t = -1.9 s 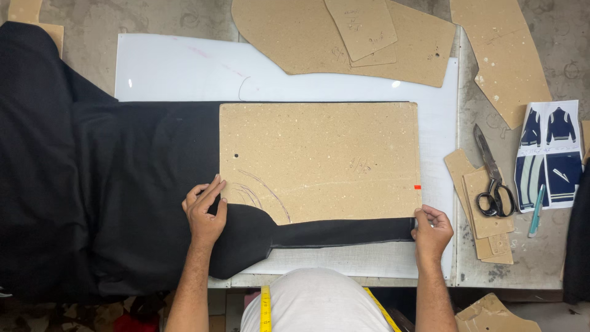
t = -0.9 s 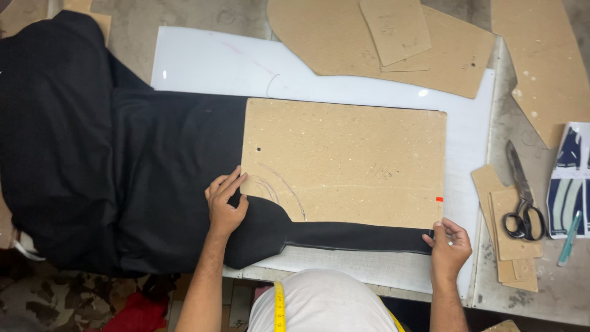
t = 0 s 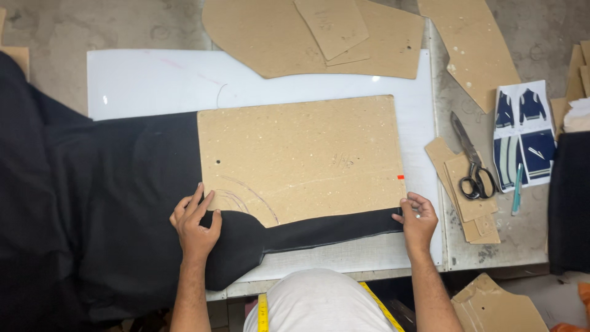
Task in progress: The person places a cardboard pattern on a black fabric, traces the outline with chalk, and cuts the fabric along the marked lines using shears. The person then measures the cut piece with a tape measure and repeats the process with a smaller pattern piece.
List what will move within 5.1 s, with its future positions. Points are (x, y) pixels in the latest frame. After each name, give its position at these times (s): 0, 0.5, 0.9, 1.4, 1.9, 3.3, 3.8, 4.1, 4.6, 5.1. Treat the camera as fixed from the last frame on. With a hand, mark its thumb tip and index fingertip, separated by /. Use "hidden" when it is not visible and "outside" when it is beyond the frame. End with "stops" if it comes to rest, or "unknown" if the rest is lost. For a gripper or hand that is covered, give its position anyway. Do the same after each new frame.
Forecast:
large cardboard pattern with red tab: (302, 159) (302, 153) (305, 147) (304, 151) (297, 155) (306, 184) stops
narrow white-speckled cardboard pattern: (468, 39) (468, 39) (468, 39) (468, 39) (468, 39) (468, 39) (468, 39) (479, 33) (451, 25) (446, 36)
left hand: (218, 212)/(214, 194) (217, 213)/(213, 195) (219, 213)/(214, 196) (216, 216)/(211, 198) (214, 212)/(205, 192) (241, 235)/(237, 224) (303, 252)/(309, 243) (316, 253)/(319, 241) (334, 255)/(334, 246) (325, 246)/(329, 236)
right hand: (404, 201)/(407, 197) (403, 200)/(405, 196) (407, 193)/(409, 188) (408, 196)/(405, 189) (402, 190)/(405, 183) unknown

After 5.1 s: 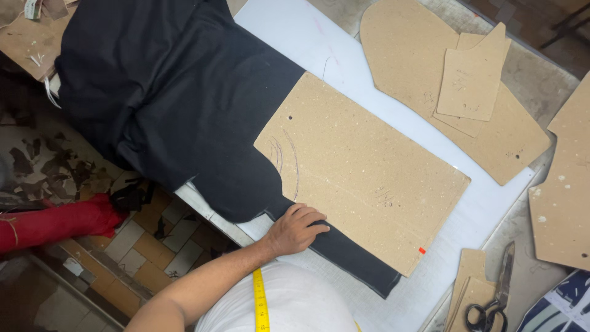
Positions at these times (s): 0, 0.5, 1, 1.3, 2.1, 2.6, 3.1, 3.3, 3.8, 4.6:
narrow white-speckled cardboard pattern: (567, 184) (485, 170) (314, 67) (299, 46) (292, 57) (293, 51) (300, 50) (296, 54) (295, 54) (305, 50)
left hand: (315, 231)/(326, 227) (309, 214)/(319, 205) (232, 126)/(238, 106) (226, 97)/(234, 85) (239, 65)/(255, 59) (241, 64)/(253, 58) (243, 64)/(253, 57) (238, 63)/(252, 58) (238, 65)/(249, 61) (245, 72)/(253, 62)
right hand: (576, 233)/(569, 240) (502, 229)/(522, 227) (294, 142)/(313, 126) (283, 106)/(308, 92) (285, 134)/(288, 133) (284, 128)/(288, 124) (276, 127)/(285, 121) (279, 133)/(286, 126) (279, 132)/(289, 125) (274, 127)/(281, 115)

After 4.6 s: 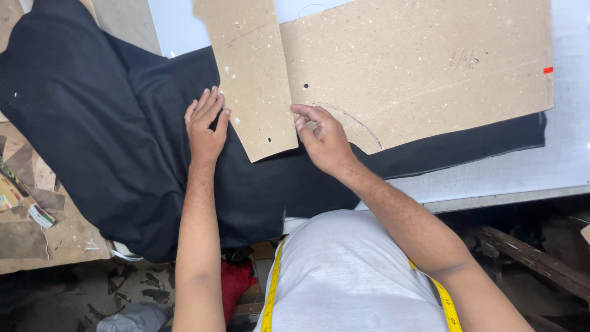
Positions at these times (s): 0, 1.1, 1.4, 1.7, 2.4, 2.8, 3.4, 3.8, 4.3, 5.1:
narrow white-speckled cardboard pattern: (249, 37) (250, 54) (250, 52) (247, 51) (234, 44) (231, 47) (239, 48) (237, 48) (234, 48) (252, 47)
left hand: (228, 110)/(224, 95) (228, 115)/(220, 100) (229, 113)/(221, 100) (227, 114)/(219, 99) (300, 134)/(288, 111) (300, 139)/(288, 117) (302, 139)/(290, 116) (303, 136)/(289, 113) (301, 136)/(290, 114) (282, 148)/(271, 128)
right hand: (301, 125)/(294, 108) (305, 122)/(303, 112) (307, 123)/(304, 109) (307, 120)/(303, 108) (265, 1)/(266, 1) (240, 14)/(241, 13) (265, 6)/(268, 5) (261, 7)/(266, 5) (253, 5)/(256, 5) (328, 118)/(315, 100)

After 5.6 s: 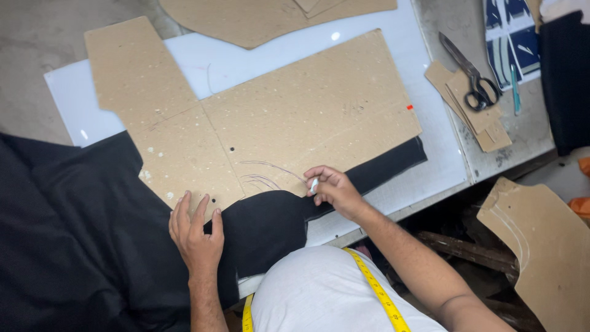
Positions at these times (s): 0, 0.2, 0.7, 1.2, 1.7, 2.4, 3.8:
pale blue tailor's chalk: (313, 185) (347, 175) (289, 187) (170, 165) (152, 180) (122, 137) (162, 133)
left hand: (219, 213)/(209, 198) (237, 198)/(227, 183) (229, 181)/(200, 174) (234, 176)/(200, 171) (232, 173)/(199, 168) (233, 175)/(202, 169) (239, 182)/(225, 170)
right hand: (313, 188)/(307, 176) (345, 179)/(341, 169) (293, 189)/(286, 182) (173, 164)/(163, 162) (157, 176)/(151, 177) (130, 132)/(122, 137) (171, 136)/(163, 134)

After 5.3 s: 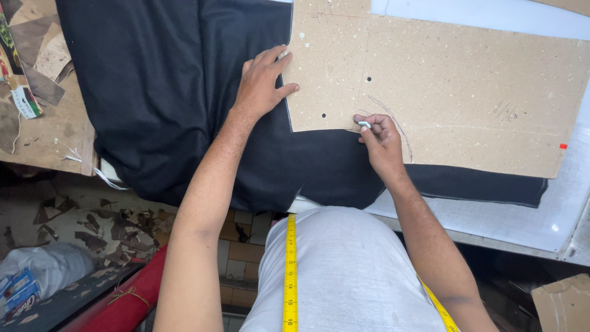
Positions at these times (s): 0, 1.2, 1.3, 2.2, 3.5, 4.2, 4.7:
narrow white-speckled cardboard pattern: (332, 23) (332, 23) (332, 23) (332, 23) (332, 23) (304, 16) outside
pale blue tailor's chalk: (364, 124) hidden hidden (409, 172) outside (558, 196) (558, 196)
left hand: (298, 89)/(289, 56) (361, 116)/(360, 46) (360, 117)/(360, 46) (406, 156)/(415, 103) (405, 159)/(418, 110) (300, 123)/(266, 95) (329, 89)/(322, 59)
right hand: (364, 127)/(365, 121) (317, 145)/(311, 137) (334, 146)/(326, 137) (417, 177)/(419, 170) outside (570, 211)/(569, 204) (522, 201)/(520, 197)

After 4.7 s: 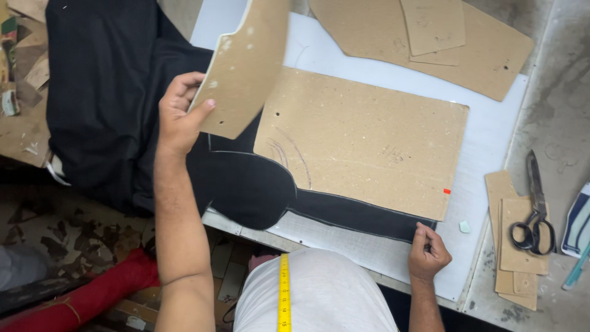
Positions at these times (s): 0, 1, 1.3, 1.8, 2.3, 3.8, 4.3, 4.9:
large cardboard pattern with red tab: (362, 143) (362, 143) (370, 156) (405, 80) outside hidden hidden hidden
narrow white-speckled cardboard pattern: (249, 51) (363, 140) (370, 142) (390, 145) outside hidden hidden hidden
black-handled shears: (537, 210) (537, 210) (537, 210) (537, 210) (537, 210) (524, 247) (526, 258) (559, 298)
left hand: (214, 103)/(207, 81) (272, 134)/(259, 125) (280, 133)/(287, 125) (294, 137)/(311, 131) outside/(435, 316) (374, 301)/(382, 293) (449, 262)/(454, 260) (455, 268)/(461, 260)
right hand: (423, 229)/(422, 225) (393, 213)/(403, 200) (393, 220)/(392, 217) (389, 292)/(399, 250) outside (521, 285)/(535, 279) (524, 278)/(521, 277) (516, 311)/(520, 306)

